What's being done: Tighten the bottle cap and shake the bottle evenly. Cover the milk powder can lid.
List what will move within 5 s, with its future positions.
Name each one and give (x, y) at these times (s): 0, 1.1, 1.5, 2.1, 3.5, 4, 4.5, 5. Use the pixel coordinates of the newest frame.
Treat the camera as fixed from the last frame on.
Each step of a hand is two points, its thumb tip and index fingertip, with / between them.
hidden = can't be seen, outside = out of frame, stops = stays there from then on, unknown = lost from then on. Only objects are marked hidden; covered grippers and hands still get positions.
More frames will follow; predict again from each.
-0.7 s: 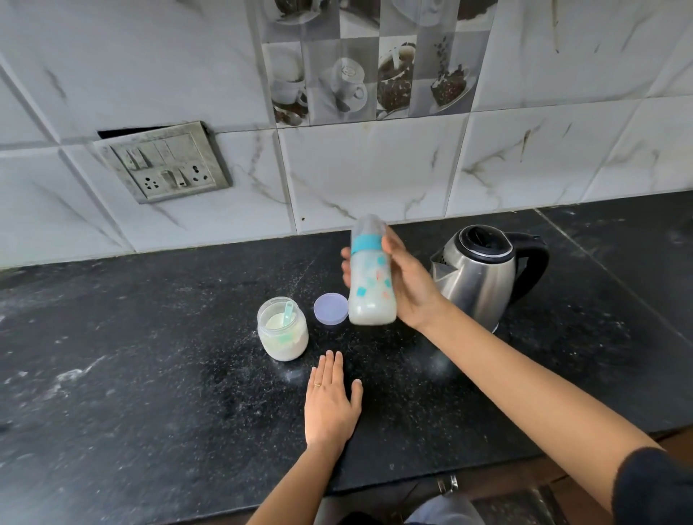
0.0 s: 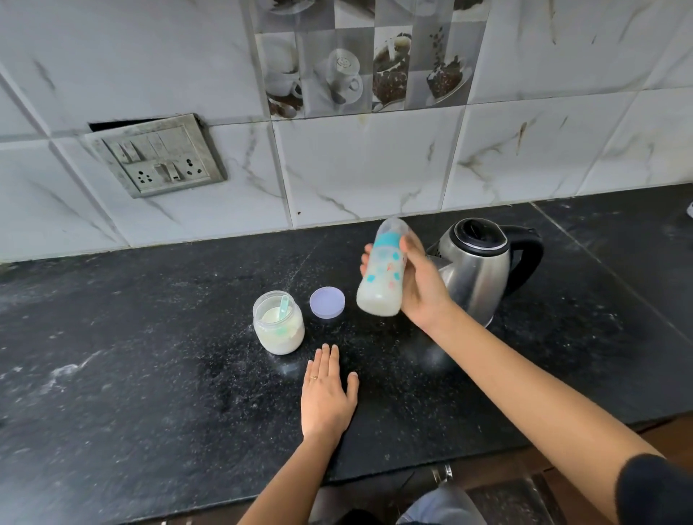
baby bottle with teal collar: (384, 268) (381, 297) (385, 296) (375, 292) (355, 321) stops
round lavender lid: (327, 302) (327, 302) (327, 302) (327, 302) (321, 301) (319, 297) (272, 302) (267, 310)
left hand: (352, 369)/(331, 342) (352, 369)/(331, 341) (352, 369)/(332, 341) (351, 369)/(331, 342) (295, 350)/(252, 337) (296, 329)/(253, 302) (295, 332)/(259, 301) (291, 336)/(259, 306)
right hand: (394, 242)/(388, 228) (385, 266)/(375, 251) (389, 267)/(378, 251) (372, 277)/(380, 251) (313, 317)/(326, 278) (314, 317)/(328, 281) (280, 321)/(258, 291) (270, 326)/(254, 302)

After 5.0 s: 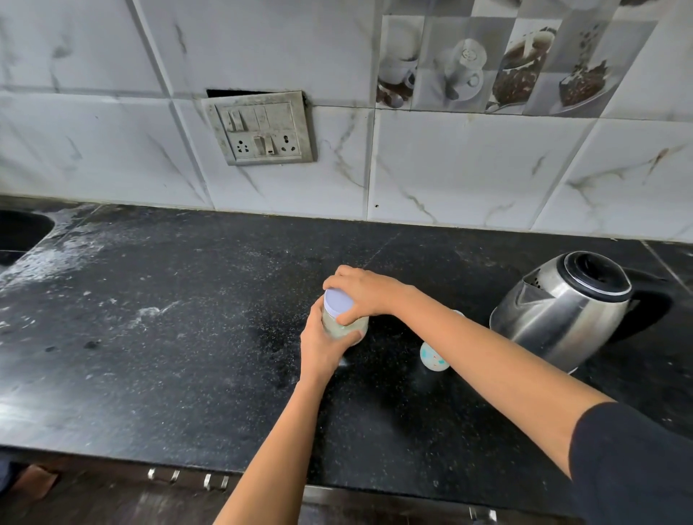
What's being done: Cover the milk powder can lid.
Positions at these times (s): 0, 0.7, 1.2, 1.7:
right hand: (341, 319)/(328, 290) (350, 320)/(326, 290) (327, 306)/(349, 287) (392, 273)/(404, 256)

